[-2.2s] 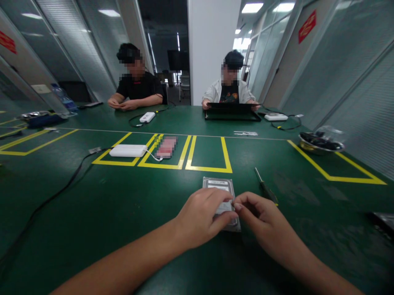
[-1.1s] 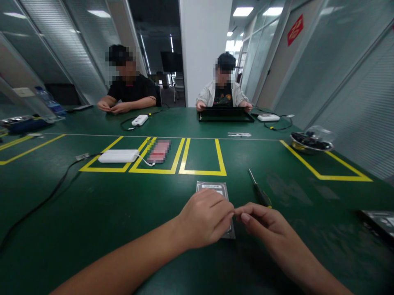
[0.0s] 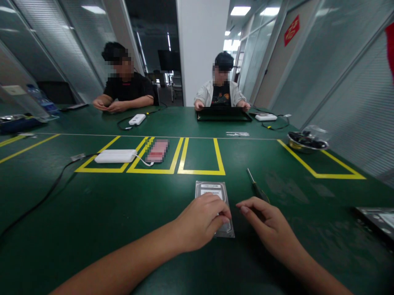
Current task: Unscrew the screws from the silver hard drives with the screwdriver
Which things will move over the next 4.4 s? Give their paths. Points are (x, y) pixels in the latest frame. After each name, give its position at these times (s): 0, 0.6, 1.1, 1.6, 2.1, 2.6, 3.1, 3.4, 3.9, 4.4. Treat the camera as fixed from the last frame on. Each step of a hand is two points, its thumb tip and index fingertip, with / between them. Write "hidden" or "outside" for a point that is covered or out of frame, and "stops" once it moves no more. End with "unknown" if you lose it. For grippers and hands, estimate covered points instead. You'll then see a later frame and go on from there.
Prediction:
black and yellow screwdriver: (257, 188) (257, 188) (257, 188) (257, 188) (257, 188) (260, 186) (265, 182) stops
left hand: (226, 219)/(228, 221) (238, 236)/(235, 237) (236, 236)/(234, 238) (236, 237)/(233, 239) (236, 236)/(232, 236) (236, 237)/(231, 238) (237, 237)/(231, 237) (237, 237)/(232, 234) (236, 236)/(231, 237) (235, 238)/(231, 238)
right hand: (242, 206)/(237, 209) (243, 207)/(238, 210) (246, 205)/(244, 209) (253, 200)/(254, 191) (261, 200)/(261, 191) (265, 194)/(265, 186) (272, 185)/(272, 178) (273, 185)/(273, 178) (274, 186)/(275, 178) (278, 186)/(279, 176)

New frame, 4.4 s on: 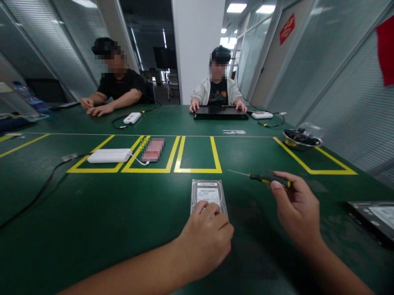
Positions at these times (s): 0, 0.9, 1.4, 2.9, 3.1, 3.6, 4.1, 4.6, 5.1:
black and yellow screwdriver: (262, 178) (281, 198) (266, 215) (253, 231) (253, 231) (252, 225) stops
left hand: (231, 236)/(227, 235) (226, 234)/(229, 229) (227, 236)/(228, 230) (227, 235)/(231, 225) stops
right hand: (273, 183)/(274, 173) (298, 189)/(289, 181) (273, 212)/(268, 197) (262, 232)/(255, 218) (261, 230)/(257, 219) (266, 223)/(255, 205) (263, 227)/(253, 206) (257, 229)/(257, 211) (262, 228)/(253, 209)

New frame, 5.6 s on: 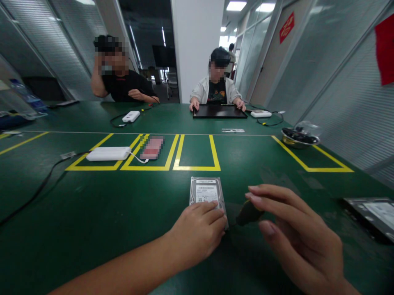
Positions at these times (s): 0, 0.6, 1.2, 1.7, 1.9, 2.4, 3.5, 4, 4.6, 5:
left hand: (225, 230)/(229, 221) (224, 231)/(228, 222) (225, 231)/(228, 221) (224, 231)/(228, 222) (224, 231)/(228, 220) (226, 229)/(228, 225) (227, 229)/(228, 228) stops
right hand: (261, 220)/(250, 202) (258, 219)/(253, 205) (258, 220)/(255, 206) (261, 220)/(254, 206) (260, 220)/(253, 205) (258, 223)/(256, 207) (256, 220)/(252, 203) (258, 217)/(250, 200) (252, 218)/(248, 201) (251, 219)/(251, 201)

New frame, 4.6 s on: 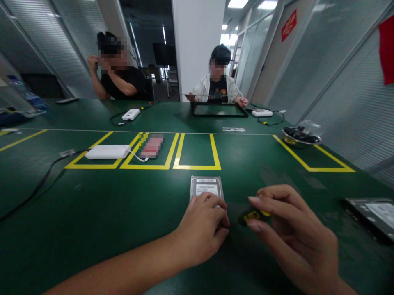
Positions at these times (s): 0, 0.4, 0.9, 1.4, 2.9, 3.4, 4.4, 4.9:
black and yellow screwdriver: (248, 217) (248, 216) (249, 214) (265, 182) (239, 180) stops
left hand: (226, 230)/(228, 228) (226, 230)/(228, 228) (225, 231)/(228, 224) (224, 230)/(226, 223) (202, 216)/(196, 185) (192, 199)/(187, 182) (188, 194)/(194, 190) (190, 200)/(188, 188)
right hand: (254, 219)/(250, 202) (253, 219)/(253, 201) (253, 218)/(254, 197) (271, 183)/(277, 173) (242, 195)/(239, 184) (235, 195)/(234, 178) (199, 220)/(204, 182) (194, 214)/(198, 179)

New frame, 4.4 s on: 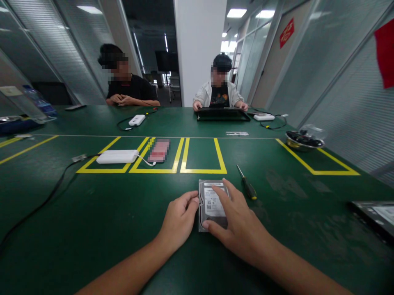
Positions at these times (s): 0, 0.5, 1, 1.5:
silver hard drive: (215, 204) (217, 207) (217, 212) (226, 226)
left hand: (198, 197)/(203, 193) (201, 203)/(196, 192) (194, 195)/(194, 191) (188, 193)/(188, 188)
right hand: (210, 222)/(213, 186) (205, 217)/(207, 183) (208, 223)/(205, 185) (227, 252)/(214, 204)

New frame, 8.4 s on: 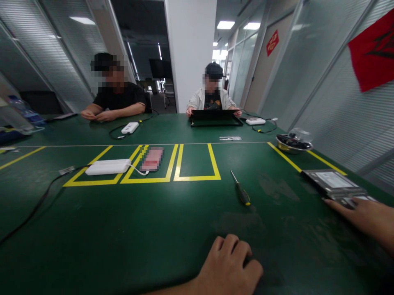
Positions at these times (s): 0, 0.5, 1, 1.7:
left hand: outside/(254, 269) outside/(254, 271) outside/(254, 273) (268, 271)/(263, 272)

